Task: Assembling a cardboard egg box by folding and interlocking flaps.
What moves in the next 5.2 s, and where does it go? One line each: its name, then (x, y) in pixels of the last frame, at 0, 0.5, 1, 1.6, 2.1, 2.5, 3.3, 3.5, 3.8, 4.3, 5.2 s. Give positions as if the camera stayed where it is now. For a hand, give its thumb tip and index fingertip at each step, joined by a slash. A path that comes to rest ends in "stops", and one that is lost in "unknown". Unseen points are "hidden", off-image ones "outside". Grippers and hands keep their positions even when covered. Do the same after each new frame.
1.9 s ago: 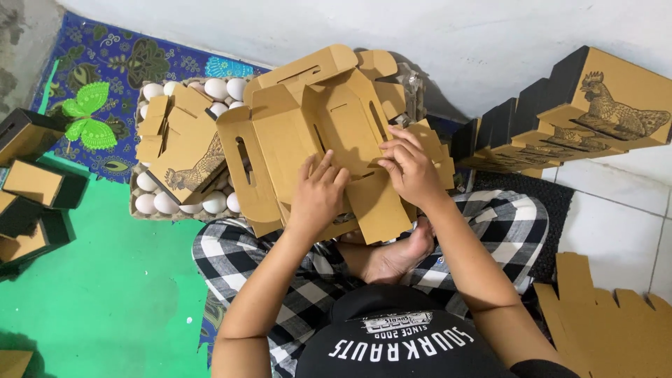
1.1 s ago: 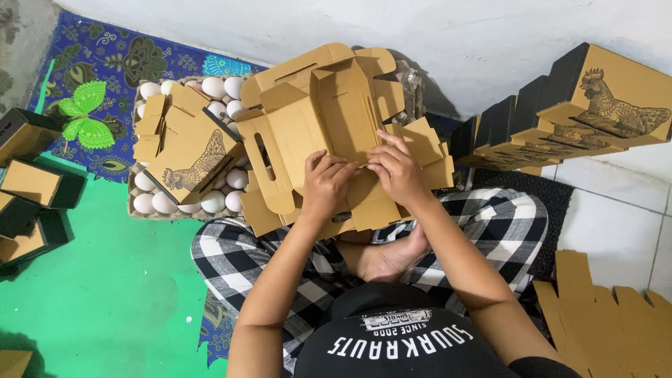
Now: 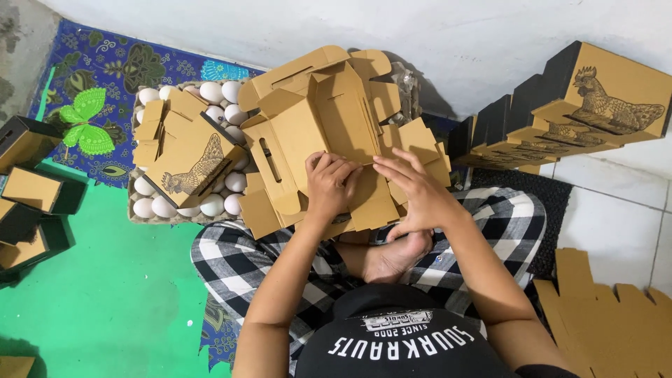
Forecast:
left hand: (361, 166)/(359, 167) (329, 159)/(327, 132) (380, 188)/(353, 147) (364, 171)/(359, 155) (359, 171)/(355, 157) (367, 173)/(356, 164) (366, 164)/(363, 163) (362, 163)/(363, 163) (359, 160)/(361, 163) (358, 158)/(363, 151) (365, 167)/(379, 147)
right hand: (385, 245)/(374, 166) (375, 161)/(376, 144) (367, 145)/(372, 145) (356, 153)/(375, 131) (352, 178)/(370, 151) (357, 172)/(371, 156) (356, 175)/(375, 158) (359, 180)/(372, 149) (361, 183)/(374, 155) (368, 185)/(370, 142) (417, 163)/(402, 119)

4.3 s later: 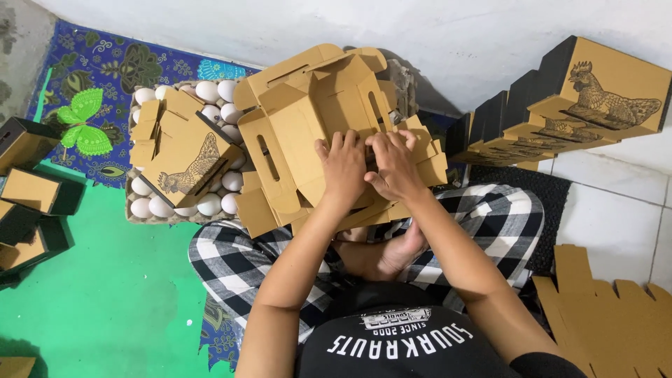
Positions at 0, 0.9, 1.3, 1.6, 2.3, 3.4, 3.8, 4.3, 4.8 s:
brown cardboard egg box: (338, 113) (337, 116) (378, 123) (361, 150) (350, 145) (312, 124) (309, 119) stops
left hand: (355, 158)/(359, 150) (361, 167)/(375, 147) (361, 180)/(364, 182) (303, 157)/(319, 148) (378, 197)/(369, 174) (325, 169)/(324, 165) (331, 164)/(328, 159) (334, 160)/(332, 159) (309, 151)/(314, 136)
right hand: (364, 185)/(366, 142) (412, 163)/(397, 118) (446, 134)/(445, 99) (463, 123)/(439, 105) (406, 153)/(404, 141) (353, 142)/(352, 148) (350, 142)/(345, 146) (360, 203)/(340, 155) (342, 150)/(347, 145)

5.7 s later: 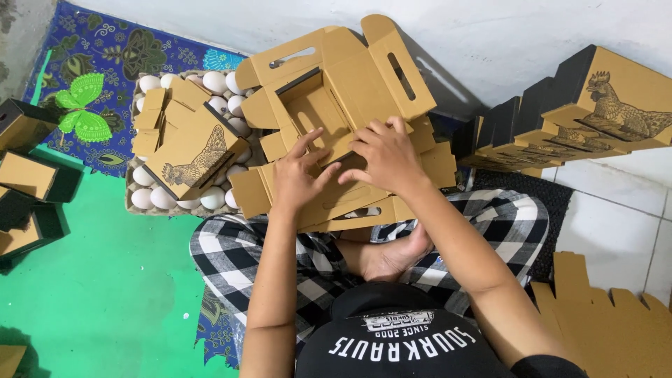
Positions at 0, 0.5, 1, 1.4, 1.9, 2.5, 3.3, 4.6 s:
brown cardboard egg box: (320, 113) (321, 113) (321, 113) (322, 114) (321, 115) (321, 115) (338, 124) (342, 126)
left hand: (338, 166)/(329, 153) (338, 160)/(333, 158) (340, 169)/(330, 158) (338, 166)/(333, 160) (340, 168)/(333, 161) (270, 116)/(256, 96) (326, 182)/(280, 124) (325, 187)/(297, 121)
right hand: (340, 178)/(349, 149) (346, 157)/(349, 147) (343, 155)/(349, 151) (345, 154)/(353, 154) (345, 152)/(354, 153) (376, 156)/(389, 150) (372, 167)/(400, 91) (375, 170)/(381, 94)

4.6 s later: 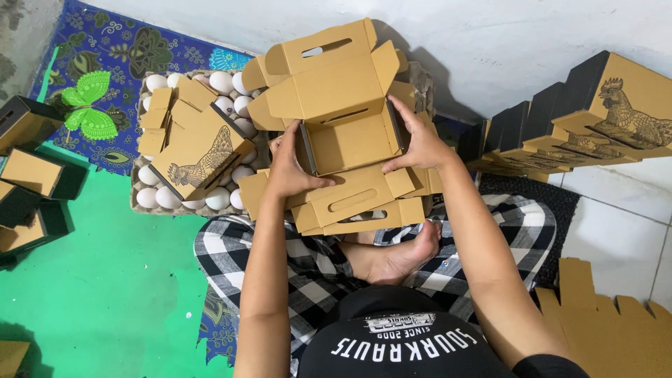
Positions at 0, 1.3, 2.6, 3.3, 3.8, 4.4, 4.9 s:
long slotted cardboard divider: (154, 123) (154, 123) (154, 123) (146, 111) (259, 130) (347, 172) (348, 185)
short slotted cardboard divider: hidden hidden hidden hidden hidden (370, 137) (362, 156)
left hand: (330, 189)/(303, 123) (325, 180)/(304, 124) (156, 133)/(139, 121) (166, 127)/(129, 118) (255, 153)/(249, 128) (375, 184)/(334, 144) (344, 173)/(337, 170)
right hand: (381, 174)/(388, 97) (384, 166)/(395, 102) (416, 149)/(439, 111) (415, 149)/(428, 120) (386, 152)/(387, 131) (363, 159)/(375, 155) (366, 167)/(377, 170)

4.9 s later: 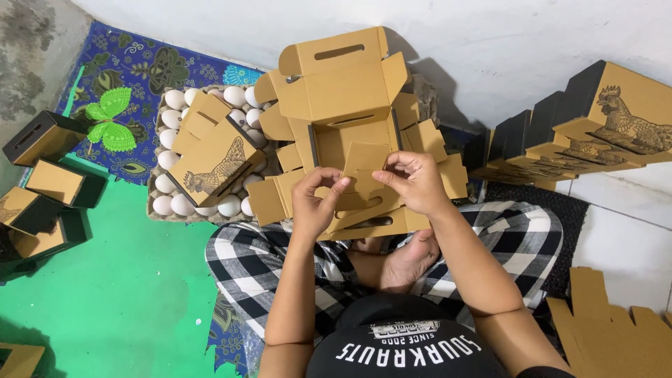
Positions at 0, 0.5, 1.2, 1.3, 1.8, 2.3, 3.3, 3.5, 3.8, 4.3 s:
long slotted cardboard divider: (355, 191) (308, 159) (340, 161) (334, 163) (281, 158) (290, 158) (359, 141) stops
short slotted cardboard divider: (368, 163) (370, 181) (371, 194) (371, 194) (369, 190) (357, 204) (363, 201) stops
short slotted cardboard divider: hidden hidden hidden hidden (382, 202) (348, 209) stops
left hand: (351, 180)/(344, 177) (298, 167)/(294, 165) (336, 175)/(323, 166) (334, 176)/(320, 170) (278, 171)/(267, 174) (290, 172)/(278, 175) (330, 157)/(305, 129) (334, 152)/(322, 129) (333, 149)/(328, 140) (337, 152)/(332, 143)
right hand: (372, 174)/(382, 177) (379, 191)/(383, 169) (365, 180)/(366, 178) (369, 175)/(369, 174) (386, 186)/(381, 180) (359, 196)/(363, 187) (405, 123)/(401, 125) (397, 129)/(396, 131) stops

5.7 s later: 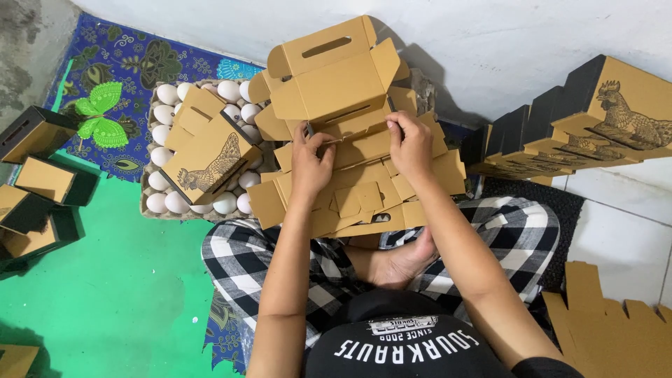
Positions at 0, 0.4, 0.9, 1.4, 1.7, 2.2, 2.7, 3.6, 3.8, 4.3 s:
short slotted cardboard divider: (361, 198) (361, 198) (361, 198) (361, 198) (361, 198) (358, 195) (373, 115) (364, 120) stops
right hand: (391, 122)/(385, 121) (391, 121)/(385, 120) (390, 122)/(384, 120) (389, 132)/(393, 128) (367, 197)/(363, 177) (369, 204)/(371, 184) (390, 131)/(385, 112) (379, 140)/(371, 133) stops

